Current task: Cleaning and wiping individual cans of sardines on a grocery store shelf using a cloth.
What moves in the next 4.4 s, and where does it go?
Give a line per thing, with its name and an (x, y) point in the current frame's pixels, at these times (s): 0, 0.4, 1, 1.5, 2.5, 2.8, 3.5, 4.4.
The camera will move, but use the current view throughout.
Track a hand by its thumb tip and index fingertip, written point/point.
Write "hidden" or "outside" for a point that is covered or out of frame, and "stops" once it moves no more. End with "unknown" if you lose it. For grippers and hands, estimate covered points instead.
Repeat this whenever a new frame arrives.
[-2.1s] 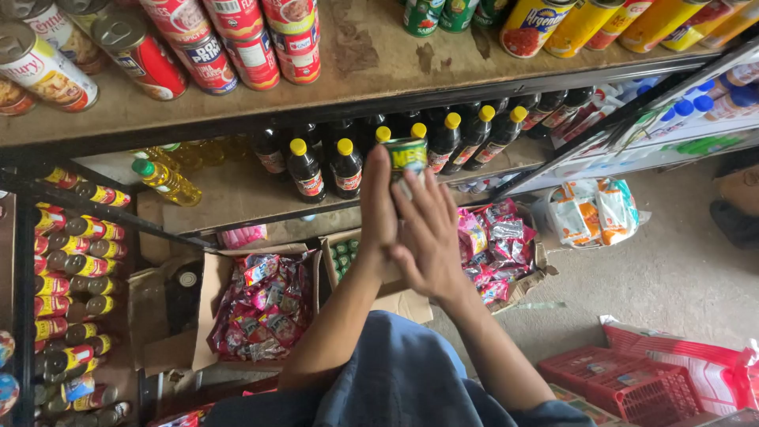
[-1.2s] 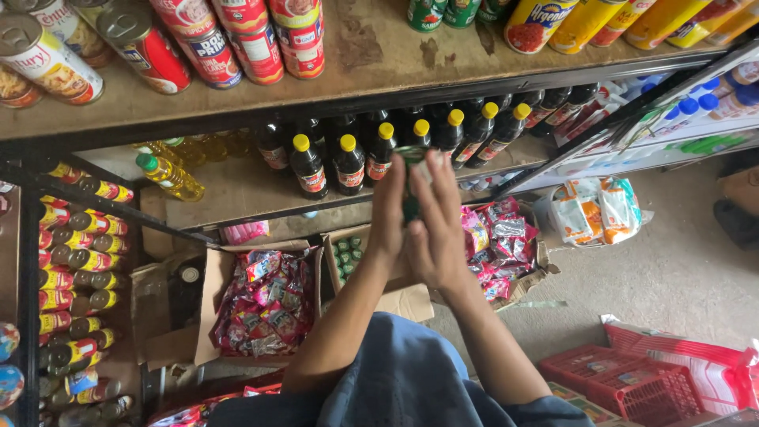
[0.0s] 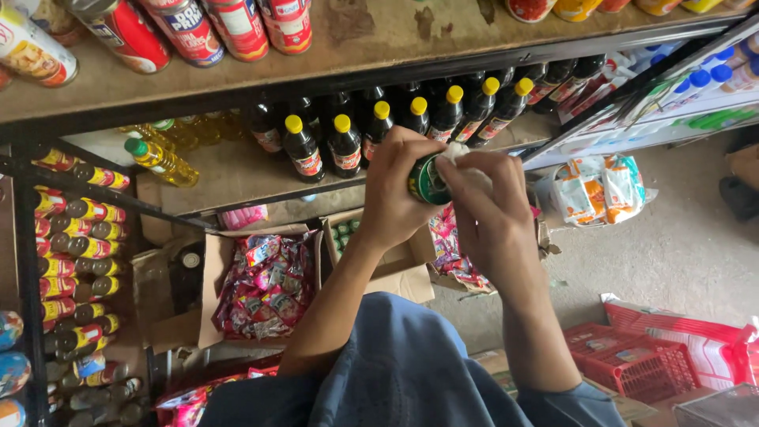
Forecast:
green sardine can: (429, 179) (427, 173) (425, 161) (427, 166) (435, 170) (437, 174) (469, 178) (603, 256)
small white cloth: (464, 165) (436, 175) (435, 164) (449, 162) (439, 172) (454, 172) (496, 176) (626, 289)
left hand: (452, 186)/(446, 148) (449, 186)/(443, 149) (440, 174)/(439, 132) (451, 173)/(449, 134) (459, 179)/(452, 146) (459, 186)/(455, 145) (484, 201)/(491, 152) (604, 286)/(638, 247)
right hand: (458, 180)/(438, 164) (432, 205)/(410, 200) (434, 169)/(422, 161) (443, 153)/(434, 148) (434, 178)/(426, 177) (453, 175)/(443, 176) (487, 184)/(486, 181) (615, 281)/(621, 277)

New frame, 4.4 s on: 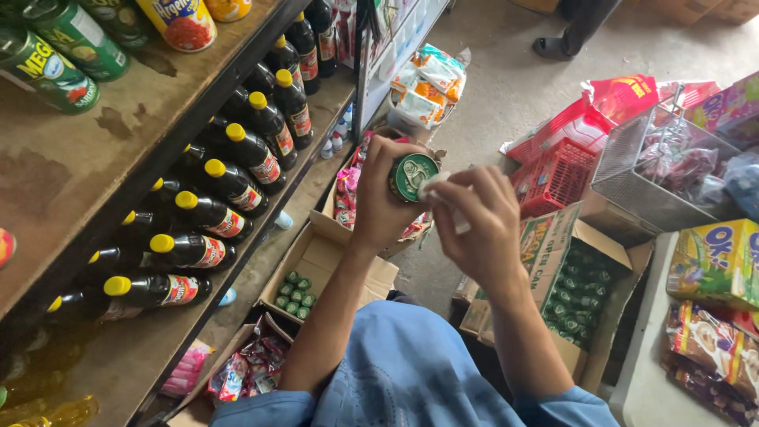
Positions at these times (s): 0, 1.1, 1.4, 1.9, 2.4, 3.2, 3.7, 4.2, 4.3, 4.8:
green sardine can: (413, 178) (349, 191) (317, 204) (307, 198) (363, 186) (355, 190) (351, 189) (340, 188) (344, 191) (352, 194)
small white cloth: (441, 193) (344, 197) (333, 180) (304, 208) (363, 194) (372, 180) (375, 175) (359, 198) (374, 184) (363, 204)
left hand: (436, 196)/(423, 153) (366, 192)/(349, 165) (343, 205)/(312, 174) (333, 191)/(300, 169) (388, 187)/(368, 160) (385, 198)/(362, 164) (375, 200)/(355, 162) (363, 190)/(342, 166) (369, 201)/(348, 166) (376, 200)/(357, 171)
right hand: (431, 193)/(429, 189) (361, 214)/(335, 204) (357, 191)/(324, 191) (328, 220)/(291, 215) (382, 214)/(357, 212) (401, 203)/(358, 199) (400, 200)/(363, 186) (378, 217)/(351, 217) (396, 199)/(360, 196) (377, 223)/(354, 228)

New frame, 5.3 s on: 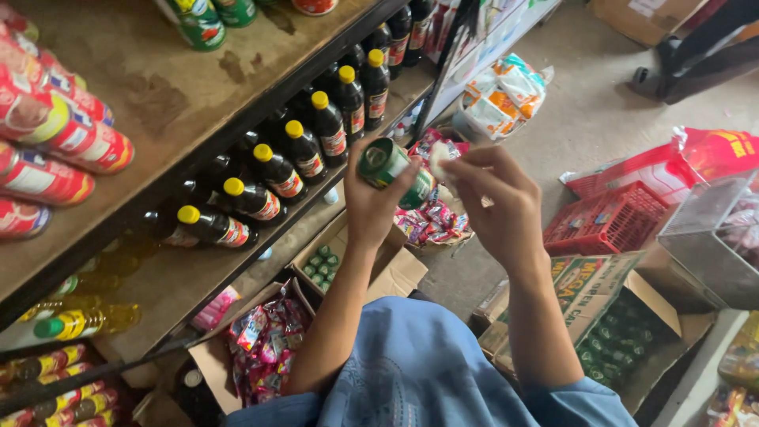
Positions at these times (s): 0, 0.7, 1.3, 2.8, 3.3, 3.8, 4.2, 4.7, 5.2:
green sardine can: (395, 172) (357, 174) (347, 178) (339, 185) (322, 191) (319, 192) (313, 191) (297, 200) (289, 180)
small white cloth: (442, 161) (366, 169) (347, 174) (333, 193) (320, 195) (315, 201) (297, 211) (297, 210) (281, 223)
left hand: (423, 166)/(396, 146) (329, 147)/(366, 156) (311, 157)/(347, 154) (312, 164)/(343, 167) (286, 171)/(324, 170) (281, 173)/(320, 172) (283, 173)/(323, 173) (251, 183)/(294, 177) (249, 168)/(292, 158)
right hand: (456, 174)/(440, 164) (373, 184)/(358, 195) (368, 172)/(346, 151) (333, 188)/(331, 201) (323, 198)/(323, 207) (314, 197)/(317, 211) (298, 204)/(298, 221) (301, 210)/(303, 220) (281, 217)/(289, 231)

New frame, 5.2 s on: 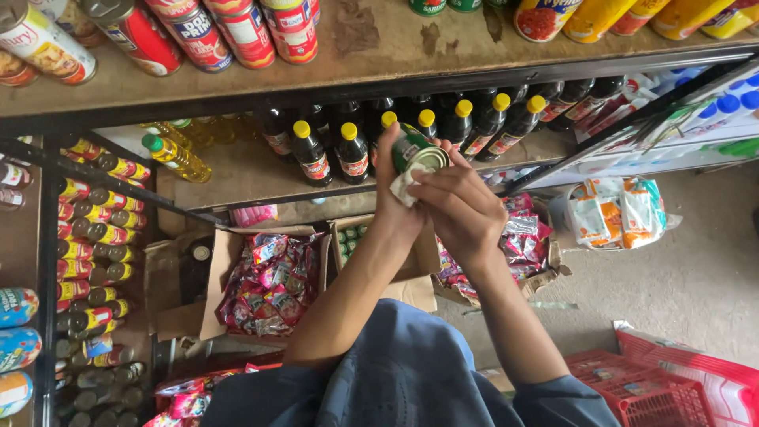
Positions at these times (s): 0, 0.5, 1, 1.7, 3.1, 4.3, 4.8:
green sardine can: (419, 155) (435, 163) (445, 172) (432, 144) outside hidden hidden
small white cloth: (407, 184) (446, 178) (476, 178) (440, 161) (503, 79) (455, 209) (439, 244)
left hand: (398, 125)/(434, 140) (413, 137)/(441, 153) (425, 140)/(451, 154) (419, 117)/(451, 141) outside (453, 214)/(459, 199) (429, 243)/(432, 234)
right hand: (411, 180)/(407, 194) (452, 172)/(445, 188) (477, 173)/(472, 187) (446, 166)/(439, 175) (505, 87)/(493, 66) (465, 198)/(454, 195) (436, 241)/(437, 233)

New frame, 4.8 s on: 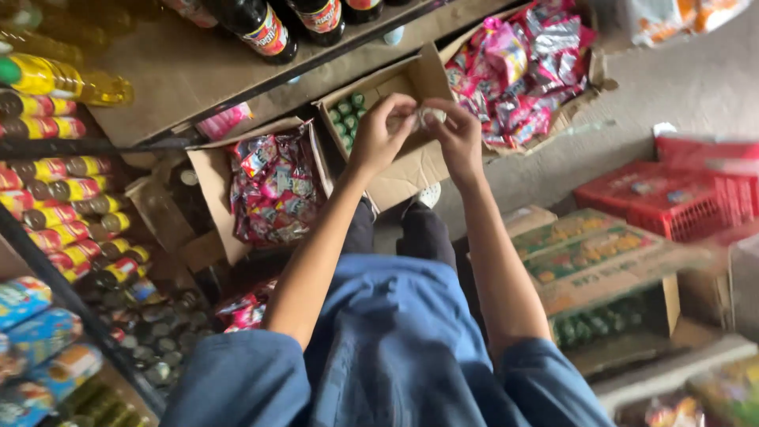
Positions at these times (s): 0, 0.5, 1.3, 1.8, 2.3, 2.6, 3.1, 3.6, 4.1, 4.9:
small white cloth: (429, 116) (402, 152) (388, 149) (381, 131) (346, 197) (364, 181) (385, 152) (385, 185) (377, 177) (368, 181)
green sardine can: hidden hidden (366, 124) (366, 131) (347, 142) (357, 186) (373, 147) (364, 140) (368, 140) (356, 141)
left hand: (417, 118)/(418, 104) (377, 135)/(375, 130) (367, 133)/(362, 116) (368, 133)/(358, 110) (326, 138)/(339, 106) (347, 169)/(359, 121) (349, 121)/(366, 92) (342, 125)/(359, 88) (359, 130)/(363, 91) (330, 120)/(354, 111)
right hand: (423, 114)/(424, 101) (403, 149)/(403, 141) (391, 148)/(390, 140) (380, 140)/(374, 132) (351, 217)/(328, 205) (364, 185)/(343, 179) (392, 167)/(384, 166) (373, 198)/(365, 196) (379, 183)/(364, 191) (363, 183)/(364, 188)

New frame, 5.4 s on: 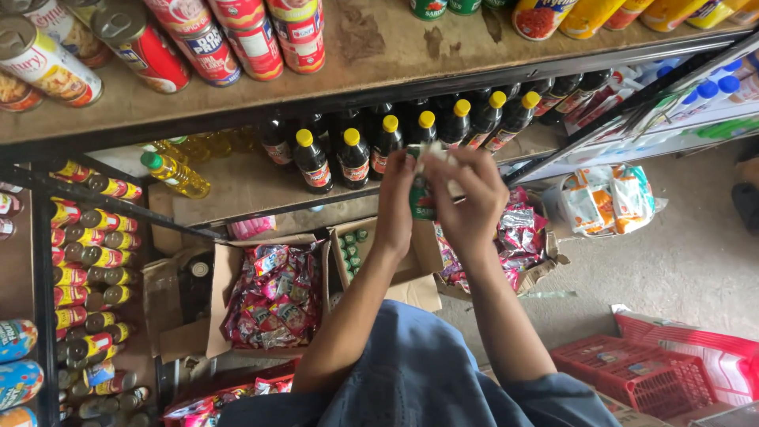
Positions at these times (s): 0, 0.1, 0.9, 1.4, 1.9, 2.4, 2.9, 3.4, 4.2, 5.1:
small white cloth: (436, 161) (432, 160) (433, 163) (434, 187) (421, 198) (419, 187) (437, 157) (437, 149) (423, 179) (412, 191)
green sardine can: (423, 185) (420, 186) (419, 186) (426, 174) (415, 171) (416, 170) (425, 180) (425, 186) (419, 174) (410, 174)
left hand: (415, 159)/(426, 154) (414, 163)/(425, 153) (416, 161)/(425, 141) (427, 149)/(428, 133) (397, 150)/(405, 158) (403, 151)/(404, 144) (416, 155)/(429, 154) (416, 159)/(428, 145) (407, 156)/(414, 151) (397, 153)/(403, 144)
right hand: (433, 166)/(428, 162) (427, 166)/(424, 163) (428, 172)/(428, 166) (431, 195)/(429, 191) (415, 210)/(410, 206) (418, 195)/(421, 198) (433, 161)/(432, 164) (426, 154)/(428, 147) (421, 190)/(423, 191) (416, 195)/(415, 197)

